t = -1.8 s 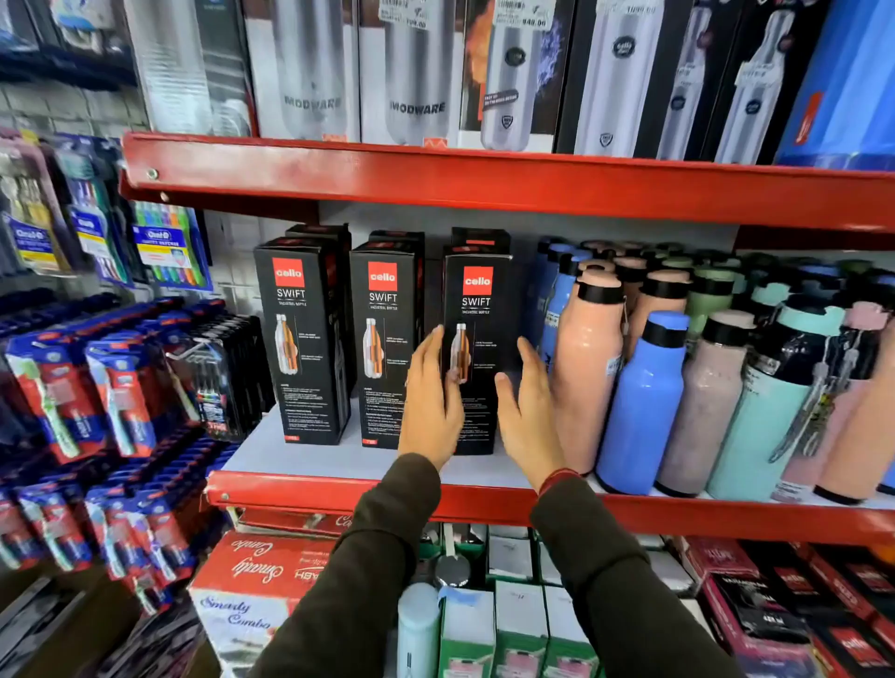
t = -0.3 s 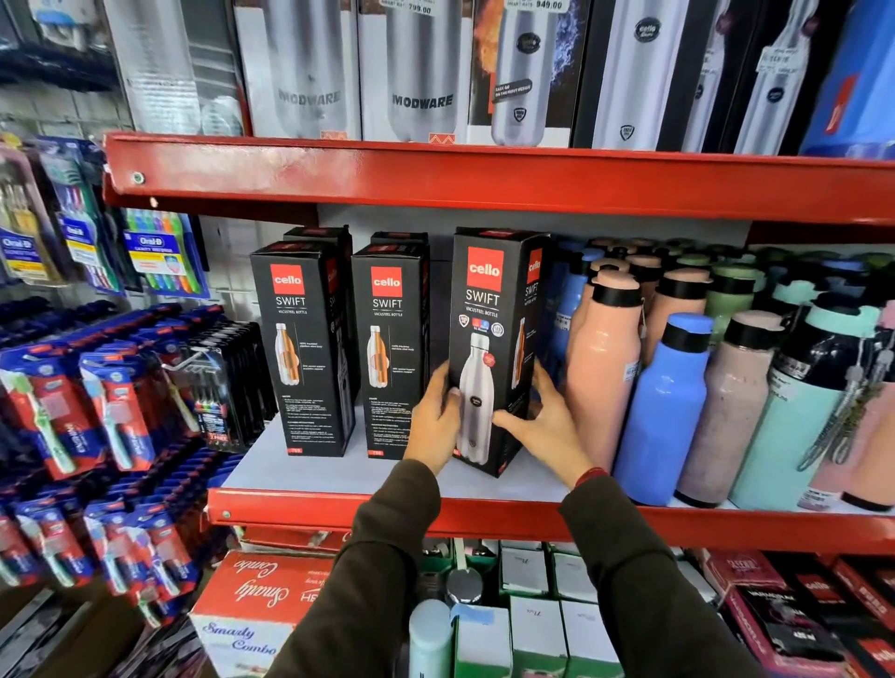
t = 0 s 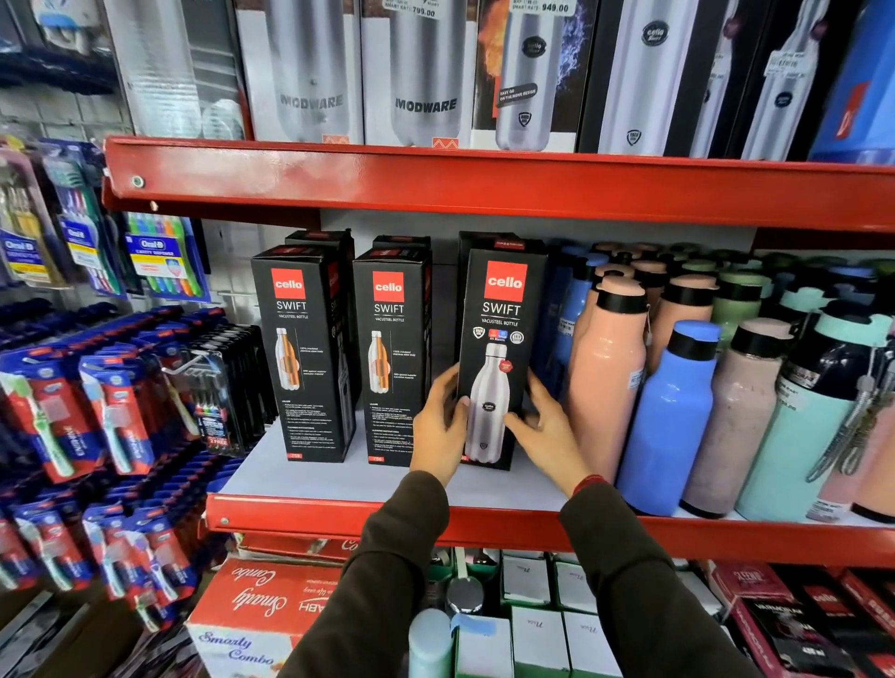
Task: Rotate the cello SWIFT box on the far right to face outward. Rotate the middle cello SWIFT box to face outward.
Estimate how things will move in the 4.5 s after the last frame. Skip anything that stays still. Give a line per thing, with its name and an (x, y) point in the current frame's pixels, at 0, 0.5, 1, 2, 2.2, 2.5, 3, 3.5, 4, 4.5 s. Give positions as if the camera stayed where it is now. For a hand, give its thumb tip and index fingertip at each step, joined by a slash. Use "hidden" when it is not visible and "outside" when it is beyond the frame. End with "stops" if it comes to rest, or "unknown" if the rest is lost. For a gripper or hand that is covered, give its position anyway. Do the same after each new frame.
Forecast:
left hand: (463, 402)/(460, 368) (458, 409)/(456, 376) (441, 412)/(438, 380) (347, 378)/(365, 370) (324, 373)/(360, 375) (327, 379)/(347, 370) (352, 399)/(353, 377) (359, 404)/(358, 385) (343, 401)/(343, 377) (274, 387)/(255, 356)
right hand: (505, 417)/(521, 368) (505, 423)/(514, 370) (510, 427)/(523, 406) (383, 424)/(411, 385) (356, 417)/(408, 382) (365, 416)/(410, 380) (394, 414)/(417, 364) (404, 420)/(420, 373) (405, 407)/(424, 375) (323, 406)/(334, 373)

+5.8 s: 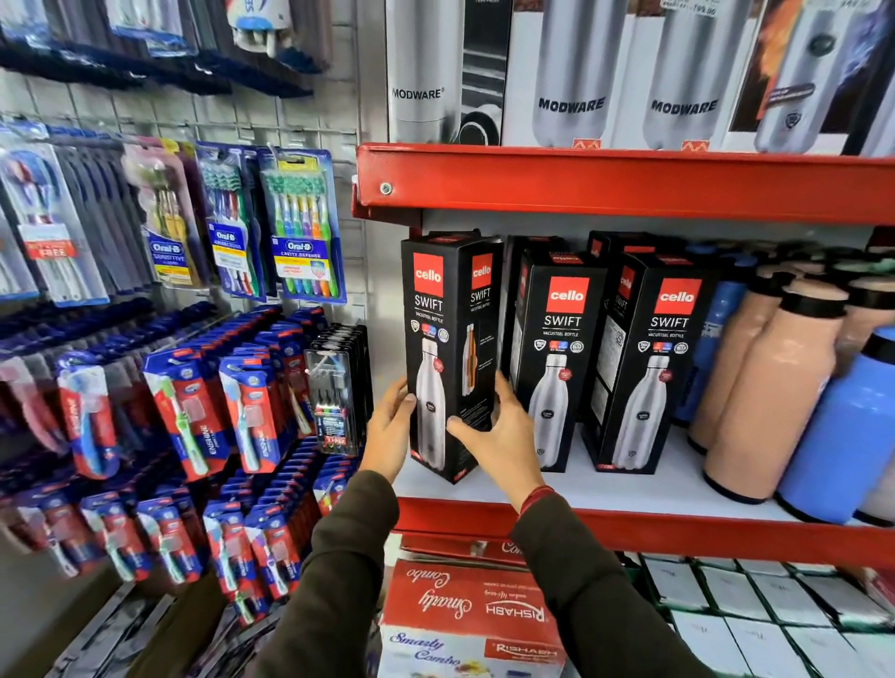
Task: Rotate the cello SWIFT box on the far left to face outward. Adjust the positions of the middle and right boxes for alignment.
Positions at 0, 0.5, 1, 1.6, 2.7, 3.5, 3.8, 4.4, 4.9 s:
black cello SWIFT bottle box: (557, 362) (557, 362) (557, 362) (557, 362) (557, 362) (555, 370) (563, 383) stops
black cello SWIFT bottle box: (450, 356) (445, 356) (455, 358) (448, 378) stops
left hand: (414, 397)/(416, 378) (425, 405)/(422, 386) (423, 407)/(422, 389) (420, 434)/(417, 416) (538, 410)/(521, 371) (521, 415)/(512, 400) (527, 433)/(516, 415) (545, 450)/(519, 418) (651, 399)/(623, 365)
right hand: (449, 419)/(479, 370) (471, 419)/(481, 371) (471, 410)/(479, 386) (474, 433)/(479, 412) (576, 411)/(588, 388) (581, 427)/(583, 410) (592, 447)/(590, 424) (621, 448)/(617, 422) (681, 410)/(690, 385)

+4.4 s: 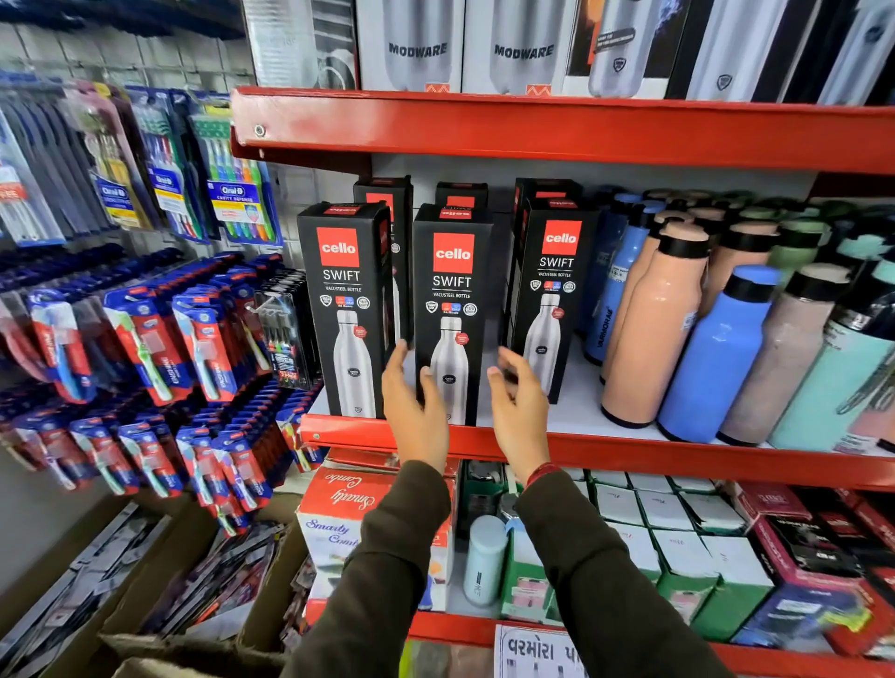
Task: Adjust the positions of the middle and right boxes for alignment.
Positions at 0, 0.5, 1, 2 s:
black cello SWIFT bottle box: (548, 301) (548, 301) (547, 304) (561, 327)
left hand: (424, 369)/(407, 343) (526, 329)/(510, 300) (518, 338)/(513, 328) (526, 366)/(518, 351)
right hand: (494, 370)/(499, 350) (566, 342)/(582, 322) (570, 353)/(572, 335) (583, 390)/(583, 364)

